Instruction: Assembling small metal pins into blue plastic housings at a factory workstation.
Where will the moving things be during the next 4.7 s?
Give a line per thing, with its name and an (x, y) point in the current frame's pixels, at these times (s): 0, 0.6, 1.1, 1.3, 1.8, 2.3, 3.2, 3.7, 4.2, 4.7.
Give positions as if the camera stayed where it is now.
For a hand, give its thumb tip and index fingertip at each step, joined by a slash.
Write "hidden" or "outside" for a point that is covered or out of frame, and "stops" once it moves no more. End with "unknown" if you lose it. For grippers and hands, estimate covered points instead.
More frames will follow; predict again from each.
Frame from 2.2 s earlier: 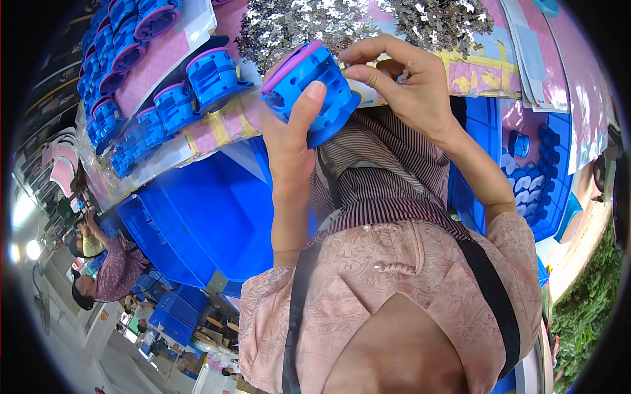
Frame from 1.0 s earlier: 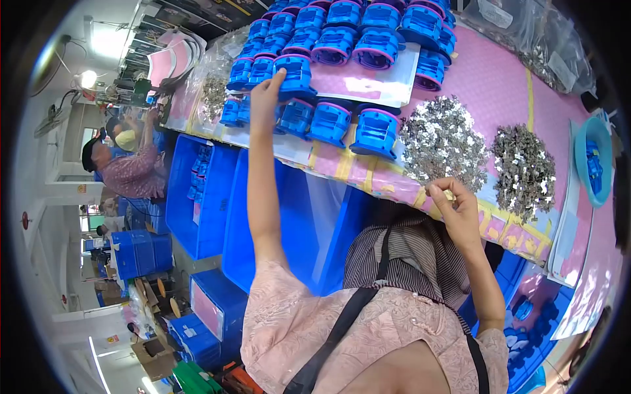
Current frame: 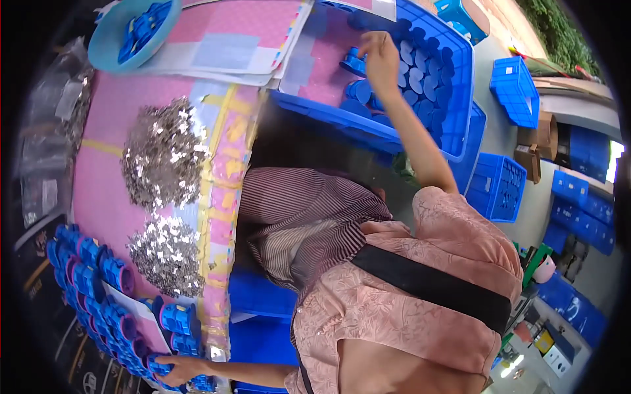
blue plastic housing with purple rim: (355, 62) (347, 56) (229, 218) (223, 240) (205, 255) (198, 268) (199, 271) (211, 268) (214, 270) (212, 274)
thin metal pick tool: hidden hidden hidden hidden hidden (225, 233) (204, 196) (210, 234) (218, 270) hidden
left hand: (154, 356)/(155, 372) (176, 281)/(167, 282) (193, 236)/(214, 198) (202, 237)/(206, 223) (181, 265)/(186, 245) (183, 269)/(178, 269) (185, 283)/(179, 268) (183, 292)/(189, 255) (183, 299)/(198, 251) (198, 296)/(205, 247)
right hand: (372, 36)/(364, 38) (345, 70)/(360, 43) (250, 201)/(241, 173) (247, 230)/(255, 209) (213, 230)/(214, 226) (208, 243)/(197, 241) (202, 248)/(197, 246) (237, 286)/(168, 259) (233, 290)/(174, 263) (210, 232)/(175, 261)

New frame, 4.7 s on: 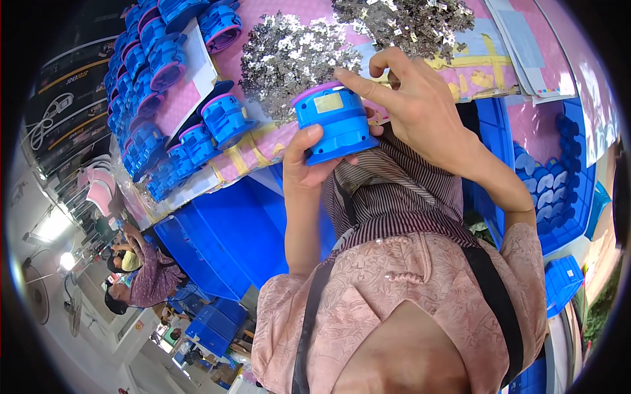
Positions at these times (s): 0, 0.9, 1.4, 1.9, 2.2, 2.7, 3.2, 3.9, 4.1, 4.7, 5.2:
blue plastic housing with purple rim: (333, 122) (350, 104) (313, 101) (308, 98) (310, 94) (311, 100) (285, 113) (286, 103) (297, 108) (301, 112) (177, 141)
thin metal pick tool: hidden hidden (378, 65) hidden hidden hidden (343, 61) (386, 44) hidden hidden hidden
left hand: (309, 123)/(350, 96) (286, 100)/(342, 82) (280, 106)/(326, 83) (296, 98)/(326, 77) (307, 97)/(324, 78) (334, 119)/(313, 72) (290, 116)/(310, 88) (292, 106)/(309, 77) (294, 109)/(300, 86) (349, 115)/(291, 80) (187, 130)/(201, 114)

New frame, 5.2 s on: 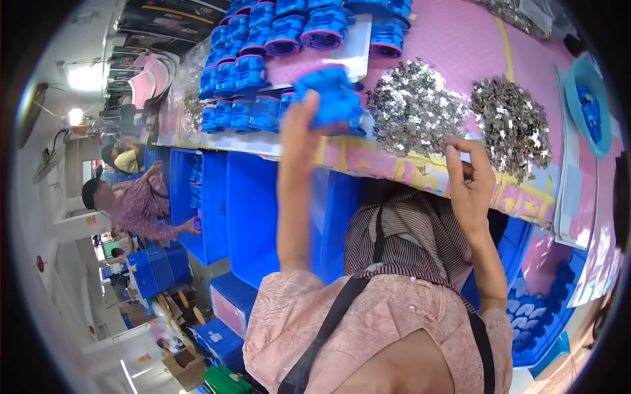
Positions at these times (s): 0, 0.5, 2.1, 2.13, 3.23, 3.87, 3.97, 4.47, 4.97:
blue plastic housing with purple rim: (330, 99) (273, 64) (326, 90) stops
blue plastic housing with purple rim: hidden hidden (547, 252) (550, 265) (497, 22) stops
blue plastic housing with purple rim: hidden hidden hidden hidden hidden (550, 292) (546, 298) (546, 295) (561, 342)
blue plastic housing with purple rim: hidden hidden hidden hidden hidden (550, 313) (550, 313) (530, 294) (540, 272)
left hand: (311, 95)/(325, 92) (255, 56)/(251, 59) (351, 105)/(339, 98) (357, 106)/(347, 99) (486, 164)/(488, 151) (515, 277)/(532, 273) (517, 283)/(531, 286) (497, 265)/(503, 272) (505, 289)/(517, 280)
right hand: (452, 152)/(450, 144) (424, 167)/(424, 158) (554, 254)/(550, 270) (555, 260)/(549, 272) (598, 276)/(600, 274) (556, 299)/(551, 305) (554, 301)/(548, 311) (556, 296)/(546, 309) (553, 355)/(554, 351)

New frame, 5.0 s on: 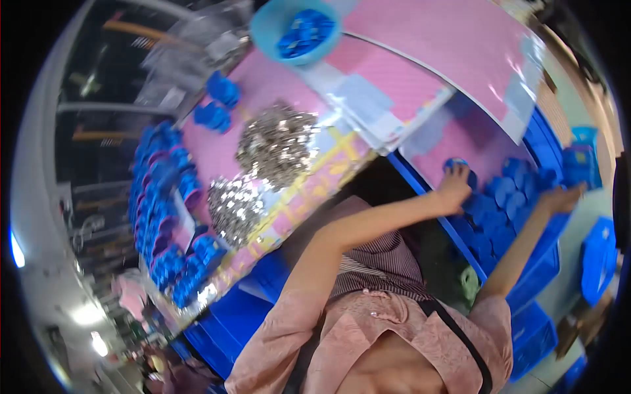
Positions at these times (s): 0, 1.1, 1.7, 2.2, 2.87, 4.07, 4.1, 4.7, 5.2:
blue plastic housing with purple rim: (580, 165) (228, 66) (253, 61) (253, 61) (253, 61) hidden hidden hidden hidden
blue plastic housing with purple rim: hidden (215, 89) (241, 85) (241, 85) (241, 85) hidden hidden hidden hidden
blue plastic housing with purple rim: (458, 174) (217, 116) (210, 120) stops
blue plastic housing with purple rim: hidden hidden (545, 184) (566, 182) (322, 123) (261, 76) stops
blue plastic housing with purple rim: hidden hidden hidden (573, 202) (349, 99) hidden hidden (240, 104) (240, 104)
blue plastic housing with purple rim: hidden hidden (520, 175) (520, 175) hidden (520, 174) (518, 173) (539, 169) (389, 113)
left hand: (464, 216)/(468, 196) (225, 104)/(212, 114) (305, 150)/(298, 142) (391, 180)/(390, 173) (292, 131)/(281, 122) (280, 82)/(268, 79) (291, 87)/(281, 81) (442, 181)/(439, 157) (378, 119)/(356, 98)
right hand: (585, 186)/(583, 181) (228, 95)/(242, 67) (547, 175)/(557, 185) (560, 184)/(573, 194) (379, 153)/(377, 119) (517, 170)/(536, 176) (517, 170)/(534, 176) (541, 187)/(541, 179) (421, 99)/(393, 99)

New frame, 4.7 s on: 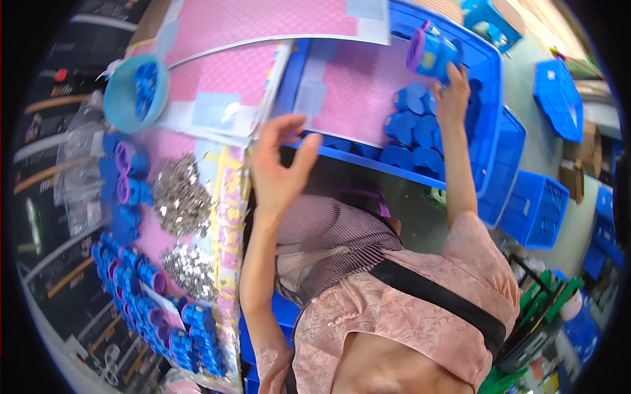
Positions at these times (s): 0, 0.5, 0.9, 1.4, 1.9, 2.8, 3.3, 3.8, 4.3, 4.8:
blue plastic housing with purple rim: (432, 53) (235, 112) (192, 99) stops
blue plastic housing with purple rim: hidden (189, 115) (174, 114) (162, 126) (174, 137) stops
blue plastic housing with purple rim: hidden hidden (459, 84) (453, 81) (459, 51) (200, 313) (192, 308) (200, 294) stops
blue plastic housing with purple rim: hidden hidden hidden hidden (482, 64) (143, 242) (153, 248) stops
left hand: (317, 135)/(300, 115) (219, 128)/(192, 125) (176, 109)/(161, 104) (177, 107)/(154, 108) (257, 155)/(242, 147) (191, 328)/(190, 281) (194, 307)/(199, 280) (198, 293)/(207, 278) (197, 284)/(195, 283) (200, 289)/(193, 292)
right hand: (444, 67)/(440, 61) (248, 79)/(233, 96) (260, 64)/(273, 47) (448, 74)/(473, 73) (454, 57)/(472, 60) (149, 247)/(133, 253) (187, 292)/(185, 284) (215, 289)/(223, 279) (205, 276)/(203, 271) (204, 277)/(199, 274)

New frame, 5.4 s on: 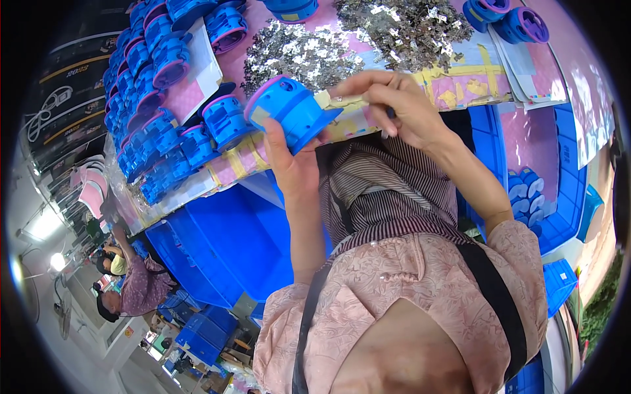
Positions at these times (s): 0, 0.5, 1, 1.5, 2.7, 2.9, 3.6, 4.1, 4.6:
blue plastic housing with purple rim: (291, 113) (332, 144) (332, 125) (329, 121) (338, 118) (353, 119) (354, 117) (337, 127) (301, 127)
thin metal pick tool: (389, 111) (371, 157) hidden hidden hidden (466, 58) (431, 122) (382, 92) (341, 74)
left hand: (276, 125)/(287, 101) (278, 132)/(315, 103) (282, 120)/(327, 94) (287, 110)/(341, 98) (290, 103)/(358, 92) (306, 103)/(369, 93) (340, 114)/(359, 93) (328, 131)/(338, 100) (279, 127)/(306, 96)
right hand: (357, 99)/(344, 82) (347, 181)/(316, 100) (343, 148)/(320, 82) (373, 91)/(335, 76) (467, 59)/(471, 49) (463, 61)/(468, 51) (394, 108)/(389, 96) (363, 117)/(370, 107) (341, 72)/(341, 64)

